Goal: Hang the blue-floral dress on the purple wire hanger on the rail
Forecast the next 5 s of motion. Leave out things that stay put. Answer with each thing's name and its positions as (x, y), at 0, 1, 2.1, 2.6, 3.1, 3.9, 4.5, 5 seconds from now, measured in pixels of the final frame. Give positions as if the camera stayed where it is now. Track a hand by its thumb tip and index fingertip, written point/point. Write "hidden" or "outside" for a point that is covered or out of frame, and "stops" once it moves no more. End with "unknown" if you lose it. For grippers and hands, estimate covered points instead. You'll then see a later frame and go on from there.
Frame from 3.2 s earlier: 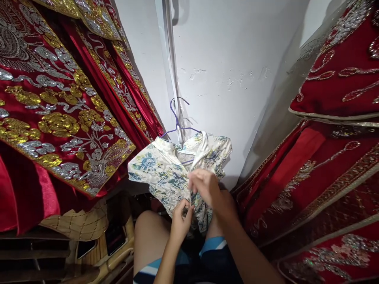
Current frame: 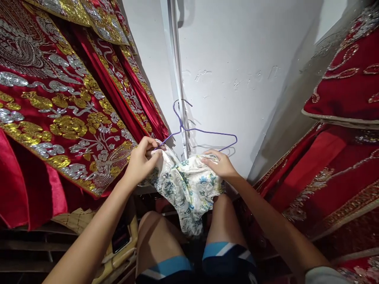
blue-floral dress: (188, 188) (193, 179) (132, 209) (177, 175) (180, 180) (180, 175) (187, 175) (186, 176)
purple wire hanger: (188, 138) (181, 131) hidden (192, 129) (182, 140) stops
left hand: (161, 153)/(160, 147) (156, 146)/(155, 144) unknown
right hand: (204, 160)/(204, 158) (240, 141)/(227, 145) (212, 161)/(208, 167) (238, 142)/(231, 145) unknown

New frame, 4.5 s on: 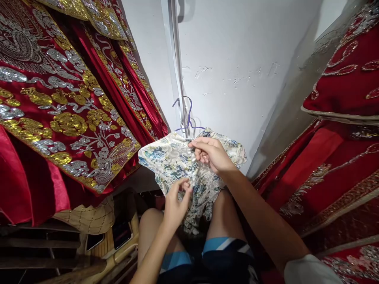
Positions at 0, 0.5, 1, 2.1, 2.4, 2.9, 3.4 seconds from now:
blue-floral dress: (187, 172) (186, 172) (195, 184) (194, 207) (194, 210) (206, 194) (193, 199)
left hand: (188, 187)/(188, 180) (142, 140)/(146, 142) (162, 190)/(160, 181) (174, 190)/(177, 191) (187, 193)/(177, 171) (172, 199)/(171, 211) (177, 204)/(171, 210)
right hand: (190, 141)/(188, 147) (194, 169)/(195, 175) (209, 193)/(209, 200) (206, 194)/(205, 195) (191, 203)/(189, 198) (213, 152)/(209, 153) (205, 142)/(205, 147)

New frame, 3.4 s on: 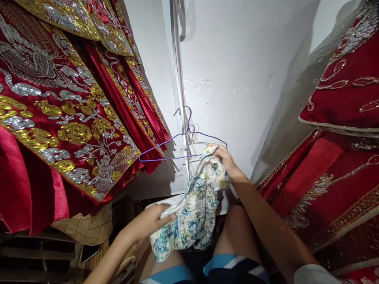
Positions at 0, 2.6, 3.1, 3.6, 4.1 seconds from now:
blue-floral dress: (192, 209) hidden hidden (173, 187) (181, 181)
right hand: (205, 151)/(205, 155) (267, 272)/(217, 231) (222, 222)/(201, 223) (195, 207)/(197, 219) (189, 203)/(192, 213)

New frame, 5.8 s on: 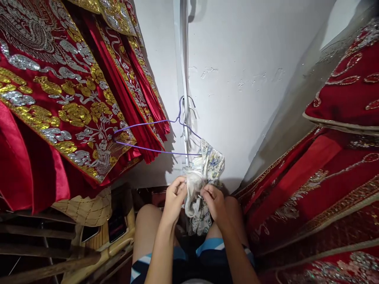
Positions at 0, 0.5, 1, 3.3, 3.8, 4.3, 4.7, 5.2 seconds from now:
blue-floral dress: (201, 185) (205, 214) (213, 215) (195, 176) (148, 214) (194, 174) (188, 180) (179, 175)
purple wire hanger: (169, 138) (169, 138) (169, 138) (182, 124) (132, 160) (165, 145) (190, 133) (190, 133)
left hand: (192, 185)/(192, 185) (201, 198)/(211, 189) unknown
right hand: (201, 192)/(205, 200) (209, 209)/(204, 210) (213, 195)/(221, 201) (238, 130)/(230, 132) (192, 178)/(186, 159) (246, 142)/(240, 146) (243, 152)/(241, 151) (190, 195)/(191, 209)

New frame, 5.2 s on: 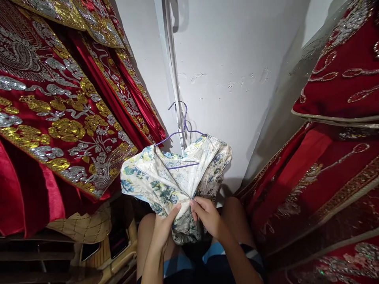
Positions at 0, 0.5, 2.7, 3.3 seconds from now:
blue-floral dress: (178, 181) (185, 175) (206, 212) (189, 204)
left hand: (178, 203)/(171, 194) (193, 206)/(195, 213) (205, 192)/(208, 195) (165, 203)/(169, 208)
right hand: (189, 201)/(192, 216) (195, 195)/(194, 205) (206, 184)/(192, 197) (202, 161)/(196, 152)

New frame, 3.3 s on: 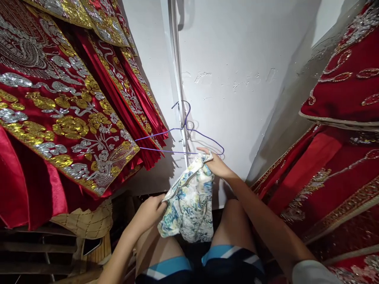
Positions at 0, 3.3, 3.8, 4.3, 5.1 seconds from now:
blue-floral dress: (189, 204) hidden hidden (171, 190) (182, 175)

